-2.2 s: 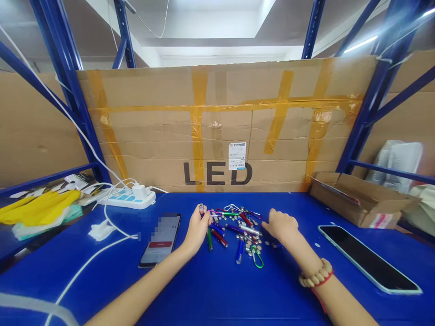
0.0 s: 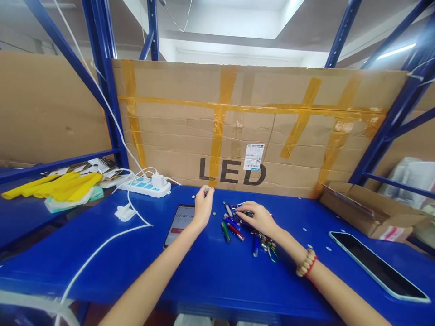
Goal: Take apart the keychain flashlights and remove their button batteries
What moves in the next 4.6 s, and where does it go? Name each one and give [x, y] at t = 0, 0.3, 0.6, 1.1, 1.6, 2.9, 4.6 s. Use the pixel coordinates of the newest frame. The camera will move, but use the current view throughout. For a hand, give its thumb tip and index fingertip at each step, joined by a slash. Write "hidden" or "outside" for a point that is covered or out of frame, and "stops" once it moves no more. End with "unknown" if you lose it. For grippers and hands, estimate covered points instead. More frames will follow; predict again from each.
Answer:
left hand: [212, 189]/[211, 196] [221, 191]/[212, 202] [217, 191]/[211, 200] [220, 191]/[216, 197] [219, 193]/[215, 199] [216, 196]/[215, 195] unknown
right hand: [237, 212]/[235, 213] [212, 212]/[212, 212] [213, 192]/[212, 192] [215, 190]/[211, 191] [215, 193]/[212, 194] [208, 191]/[202, 185] [243, 205]/[240, 203]

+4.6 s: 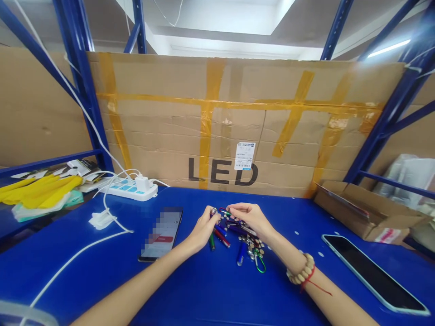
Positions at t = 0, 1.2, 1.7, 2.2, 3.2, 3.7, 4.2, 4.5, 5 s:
purple keychain flashlight: hidden [227, 224] [228, 222] [224, 217] [214, 206] [211, 209] [217, 214] [219, 215] [220, 222]
right hand: [228, 210]/[226, 207] [231, 218]/[231, 227] [232, 216]/[238, 230] [248, 230]/[254, 232] [236, 225]/[236, 223] [234, 220]/[233, 220] [228, 226]/[222, 216] [227, 227]/[226, 230] [235, 214]/[228, 213]

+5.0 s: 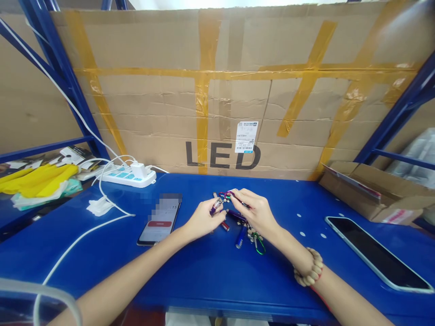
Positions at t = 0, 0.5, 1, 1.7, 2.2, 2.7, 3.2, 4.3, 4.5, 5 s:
purple keychain flashlight: [215, 207] [217, 209] [251, 185] [294, 188] stops
red keychain flashlight: hidden hidden [251, 206] [251, 206] [254, 202] [245, 195] [227, 202] [212, 185] [214, 185] [214, 188]
left hand: [225, 211]/[216, 213] [224, 215]/[217, 215] [221, 206]/[220, 202] [212, 200]/[214, 197] [212, 201]/[214, 197] [219, 198]/[218, 197] [228, 199]/[225, 210] [216, 188]/[218, 191] [218, 190]/[218, 190] [218, 193]/[218, 192]
right hand: [233, 199]/[226, 197] [228, 207]/[221, 201] [247, 185]/[245, 185] [295, 192]/[297, 183] [246, 203]/[252, 206] [241, 196]/[242, 193] [231, 202]/[225, 198] [248, 184]/[264, 205] [246, 184]/[263, 205] [246, 184]/[255, 197]

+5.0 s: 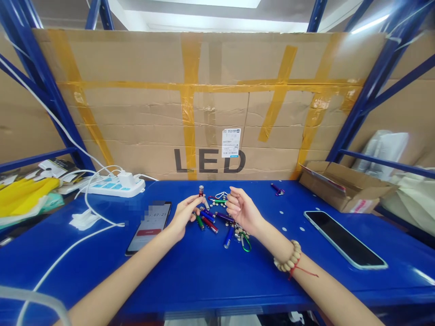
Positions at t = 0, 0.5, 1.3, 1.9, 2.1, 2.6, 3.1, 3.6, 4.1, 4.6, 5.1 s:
red keychain flashlight: [201, 193] [191, 194] [189, 199] [192, 201] [191, 201] [191, 201] [192, 200] [193, 203] [200, 214] [197, 213] [208, 202]
left hand: [206, 197]/[206, 197] [201, 197]/[202, 195] [198, 205]/[198, 203] [199, 202]/[202, 203] [199, 200]/[202, 203] [200, 200]/[201, 205] [200, 201]/[202, 206] [201, 206]/[204, 210] [212, 217]/[211, 224] [206, 211]/[198, 229] [209, 199]/[212, 201]
right hand: [230, 187]/[239, 198] [229, 189]/[232, 190] [237, 202]/[236, 204] [234, 207]/[234, 206] [234, 207]/[234, 206] [236, 207]/[233, 206] [236, 208]/[231, 204] [235, 208]/[232, 203] [228, 206]/[230, 209] [229, 203]/[229, 204] [235, 199]/[233, 202]

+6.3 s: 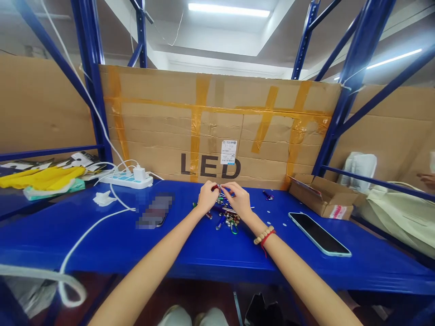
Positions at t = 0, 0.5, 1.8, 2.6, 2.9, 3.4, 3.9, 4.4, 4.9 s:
right hand: [223, 188]/[219, 187] [221, 189]/[218, 188] [222, 194]/[219, 191] [222, 202]/[220, 204] [222, 203]/[221, 204] [223, 203]/[220, 203] [222, 203]/[221, 204] [223, 203]/[221, 204] [221, 189]/[218, 190]

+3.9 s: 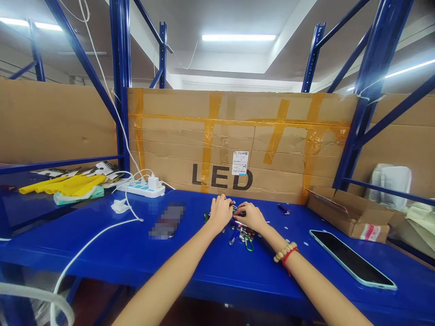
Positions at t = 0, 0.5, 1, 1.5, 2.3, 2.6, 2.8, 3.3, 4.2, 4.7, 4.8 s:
red keychain flashlight: [230, 204] [226, 202] [228, 203] [227, 204] [223, 201] [220, 201] [222, 201] [223, 201] [227, 203] stops
right hand: [234, 216]/[234, 216] [236, 216]/[234, 216] [235, 200]/[231, 201] [231, 204]/[229, 204] [239, 207]/[237, 207] [236, 212]/[235, 214] [236, 214]/[235, 216] [237, 215]/[237, 217] [234, 201]/[229, 201] stops

